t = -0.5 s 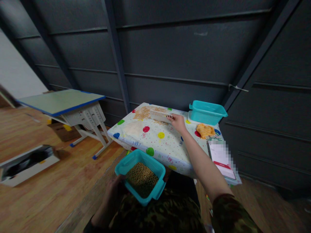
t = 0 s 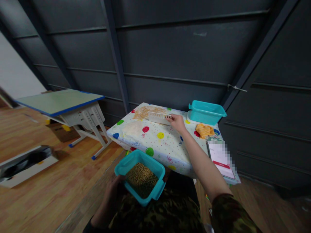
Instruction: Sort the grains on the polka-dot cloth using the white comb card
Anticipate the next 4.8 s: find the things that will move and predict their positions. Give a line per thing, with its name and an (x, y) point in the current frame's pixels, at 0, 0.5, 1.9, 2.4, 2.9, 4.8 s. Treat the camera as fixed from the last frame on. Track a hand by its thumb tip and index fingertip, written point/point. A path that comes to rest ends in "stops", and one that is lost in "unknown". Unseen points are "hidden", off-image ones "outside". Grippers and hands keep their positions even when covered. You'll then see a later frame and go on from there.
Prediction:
white slotted comb card: (159, 118) (158, 117) (158, 120) (159, 118) (157, 120) (177, 136)
right hand: (164, 118)/(170, 122) (163, 118)/(168, 122) (163, 118)/(169, 123) (162, 117)/(169, 122) (162, 120)/(168, 123) (182, 134)/(186, 131)

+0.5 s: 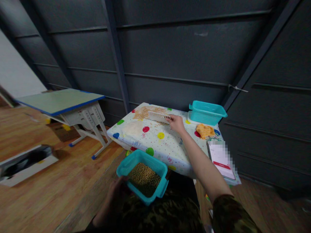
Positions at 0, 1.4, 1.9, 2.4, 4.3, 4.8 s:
white slotted comb card: (158, 117) (158, 120) (159, 118) (157, 120) (176, 137) (175, 141)
right hand: (163, 118)/(168, 122) (163, 118)/(169, 123) (162, 117)/(169, 122) (162, 120)/(168, 123) (182, 134)/(186, 131) (180, 138)/(184, 135)

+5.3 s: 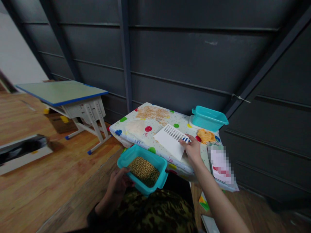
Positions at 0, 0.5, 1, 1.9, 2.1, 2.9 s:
white slotted comb card: (172, 141) (172, 141) (173, 138) (171, 135) (171, 133) (177, 128)
right hand: (178, 138)/(181, 136) (179, 139)/(183, 135) (178, 135)/(182, 132) (176, 133)/(180, 130) (175, 130)/(180, 128) (183, 127)/(187, 124)

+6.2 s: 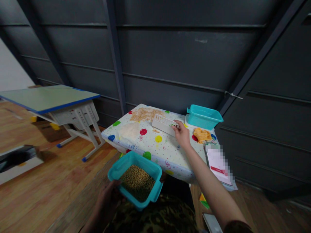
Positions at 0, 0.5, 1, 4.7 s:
white slotted comb card: (164, 125) (162, 125) (161, 126) (165, 142)
right hand: (172, 126)/(171, 123) (171, 126)/(170, 123) (169, 127)/(168, 124) (173, 140)/(174, 136)

